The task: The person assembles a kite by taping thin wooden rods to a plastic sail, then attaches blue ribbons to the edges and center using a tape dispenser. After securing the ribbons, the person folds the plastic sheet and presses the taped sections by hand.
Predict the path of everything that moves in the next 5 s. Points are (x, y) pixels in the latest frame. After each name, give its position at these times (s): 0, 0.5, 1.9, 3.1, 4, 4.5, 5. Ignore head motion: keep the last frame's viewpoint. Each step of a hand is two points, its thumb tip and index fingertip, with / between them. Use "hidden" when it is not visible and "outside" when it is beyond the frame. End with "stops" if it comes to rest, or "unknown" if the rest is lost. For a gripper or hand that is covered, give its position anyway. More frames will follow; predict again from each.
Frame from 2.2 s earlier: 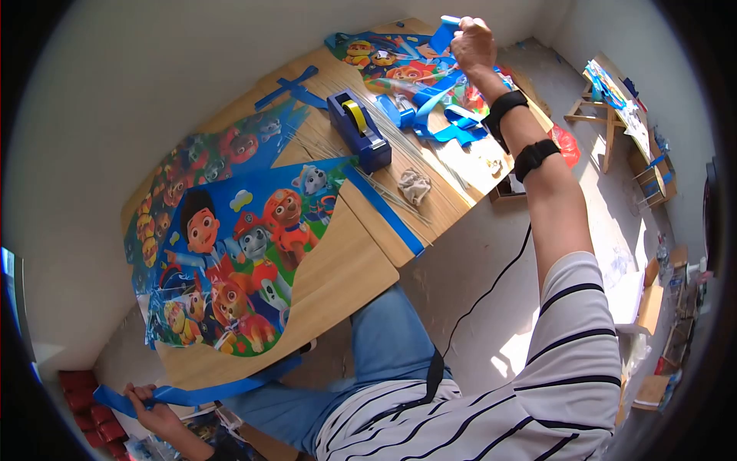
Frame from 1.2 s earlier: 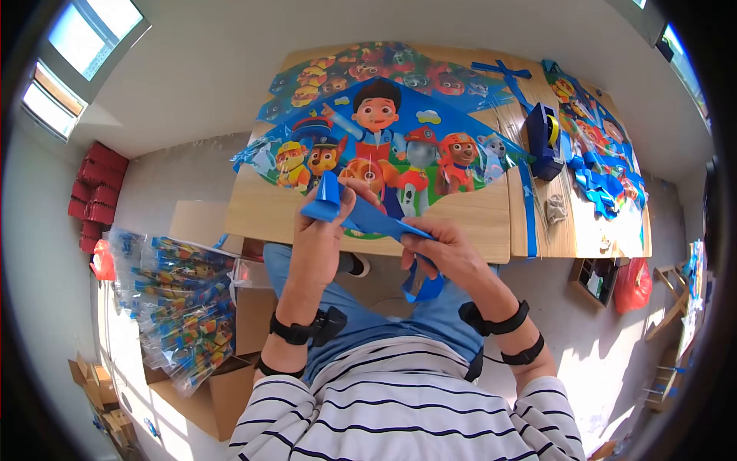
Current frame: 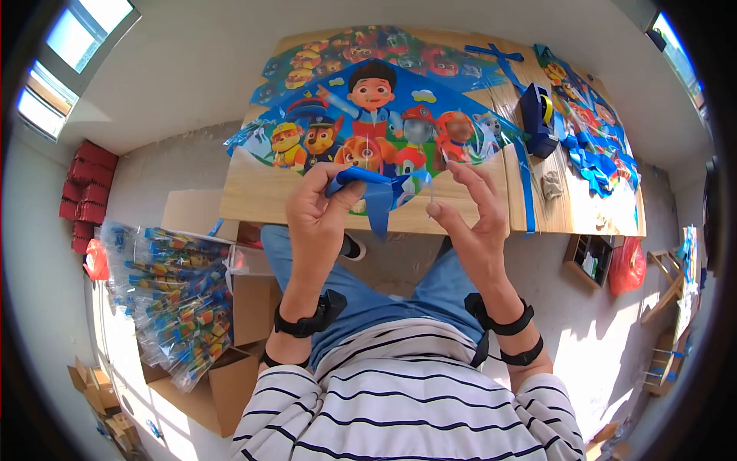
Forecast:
blue ribbon: (378, 194) (385, 215) (457, 279) (443, 230) (442, 214) (440, 208) (424, 218)
left hand: (363, 183)/(359, 178) (360, 219)/(359, 192) (439, 269)/(439, 261) (442, 224)/(428, 205) (420, 203)/(403, 201) (405, 202)/(411, 200) (414, 202)/(406, 197)
right hand: (432, 209)/(454, 163) (414, 199)/(415, 191) (491, 283)/(496, 257) (447, 246)/(448, 246) (457, 219)/(448, 219) (457, 214)/(451, 217) (469, 208)/(458, 213)

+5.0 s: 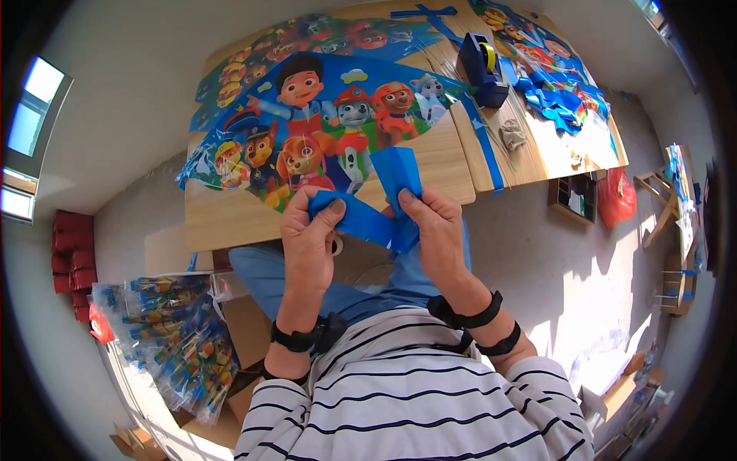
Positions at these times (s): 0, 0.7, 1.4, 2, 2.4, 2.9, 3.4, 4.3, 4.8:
blue ribbon: (355, 216) (153, 237) (140, 276) (165, 242) (180, 230) (179, 220) (181, 200) (285, 173) (386, 236)
blue ribbon: (398, 184) (386, 227) (442, 223) (418, 251) (436, 249) (418, 260) stops
blue ribbon: hidden hidden hidden hidden hidden hidden hidden (249, 174) (231, 224)
left hand: (339, 201)/(330, 198) (127, 239)/(124, 240) (98, 277)/(94, 284) (113, 237)/(108, 239) (129, 226)/(123, 226) (126, 205)/(123, 202) (133, 188)/(126, 181) (264, 180)/(253, 167) (112, 217)/(107, 216)
right hand: (403, 191)/(393, 198) (556, 277)/(552, 283) (455, 237)/(466, 226) (436, 230)/(442, 222) (514, 296)/(511, 302) (467, 245)/(469, 236) (414, 291)/(419, 286) (291, 196)/(289, 202) (370, 232)/(365, 232)

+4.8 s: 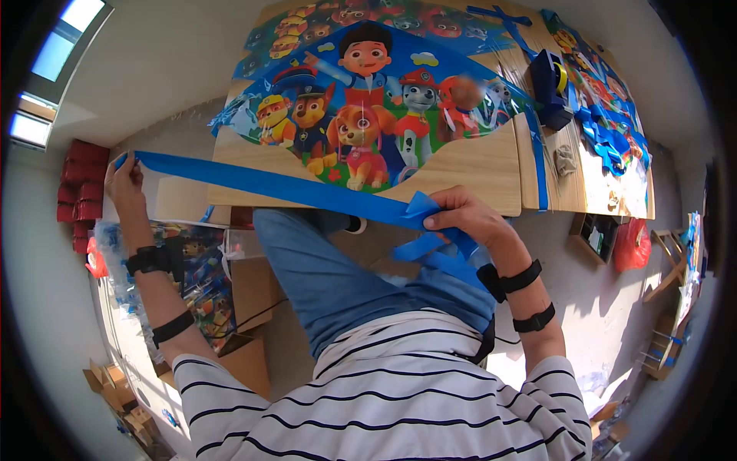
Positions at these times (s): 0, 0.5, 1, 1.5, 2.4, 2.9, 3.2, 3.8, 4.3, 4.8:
blue ribbon: (443, 234) (394, 172) (431, 151) (437, 150) (352, 249) (336, 205) (335, 205) (333, 180) (348, 178) (366, 184)
blue ribbon: (271, 184) (321, 199) (310, 80) (317, 90) (324, 65) stops
left hand: (132, 153)/(126, 151) (319, 159)/(328, 136) (242, 52)/(238, 51) (325, 49)/(328, 35) (328, 217)/(325, 214) (337, 182)/(333, 177) (333, 182)/(329, 176) (335, 143)/(332, 138) (348, 139)/(344, 133) (348, 164)/(346, 148)
right hand: (429, 227)/(422, 225) (358, 149)/(347, 141) (444, 141)/(441, 138) (446, 141)/(443, 139) (374, 236)/(376, 215) (335, 232)/(337, 228) (341, 212)/(350, 209) (405, 120)/(417, 94) (341, 215)/(338, 224) (355, 215)/(352, 221)

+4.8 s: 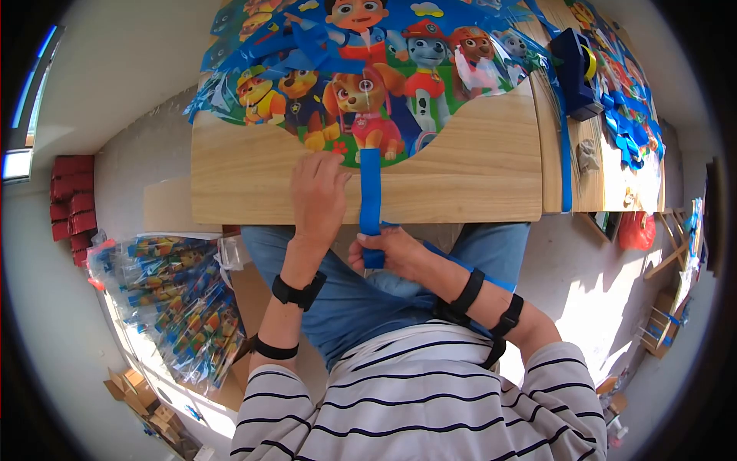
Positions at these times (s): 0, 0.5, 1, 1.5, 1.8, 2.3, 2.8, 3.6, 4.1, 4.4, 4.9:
left hand: (348, 180)/(344, 160) (367, 199)/(364, 170) (371, 199)/(364, 167) (372, 200)/(365, 168) stops
right hand: (360, 235)/(357, 241) (351, 236)/(343, 240) (353, 236)/(346, 241) (369, 258)/(376, 249) (519, 145)/(522, 142) (600, 97)/(598, 100) (603, 110)/(601, 112) (597, 109)/(596, 113) (601, 114)/(601, 115) (601, 114)/(603, 115) (587, 119)/(587, 123)

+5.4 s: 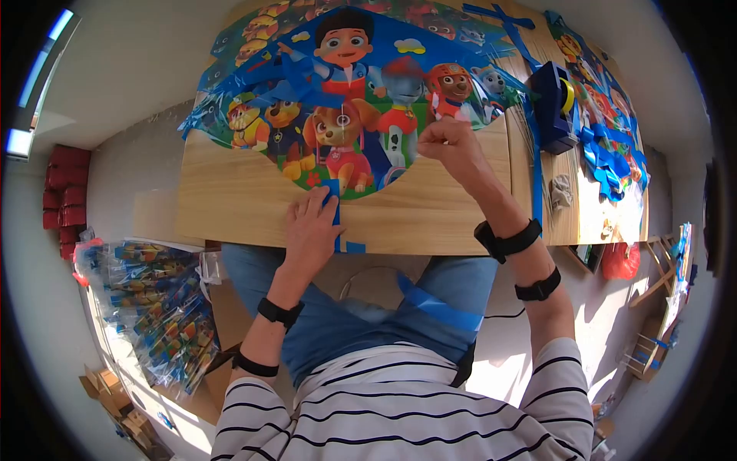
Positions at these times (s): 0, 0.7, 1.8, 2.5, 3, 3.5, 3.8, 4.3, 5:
blue ribbon: (335, 213) hidden (342, 229) (342, 221) (334, 195) (331, 208) (351, 244) (332, 227) (346, 241)
right hand: (419, 147)/(425, 146) (336, 176)/(339, 176) (336, 178)/(337, 170) (334, 170)/(344, 161) (329, 176)/(340, 165) (370, 261)/(365, 241) (366, 243)/(369, 235) (410, 294)/(415, 286) (408, 312)/(413, 301)

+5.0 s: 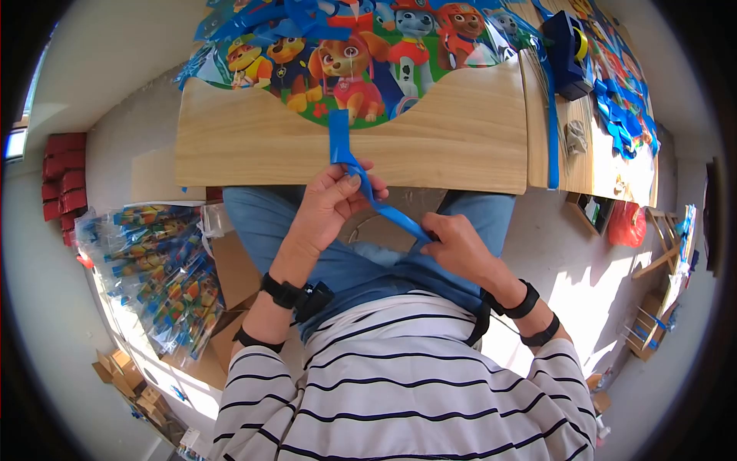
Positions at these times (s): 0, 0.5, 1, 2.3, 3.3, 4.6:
blue ribbon: (357, 173) (342, 150) stops
blue ribbon: hidden (423, 228) (450, 225) (484, 246) stops
blue ribbon: (302, 17) (302, 17) (298, 11) (270, 299) (327, 138) (340, 155)
left hand: (354, 177)/(367, 163) (291, 113)/(285, 100) (340, 33)/(338, 24) (152, 97)/(163, 92) (243, 26)/(269, 19) (340, 118)/(336, 119)
right hand: (426, 248)/(431, 236) (473, 267)/(478, 255) (466, 244)/(475, 225) (379, 219)/(376, 202) (331, 166)/(317, 157) (349, 192)/(341, 193)

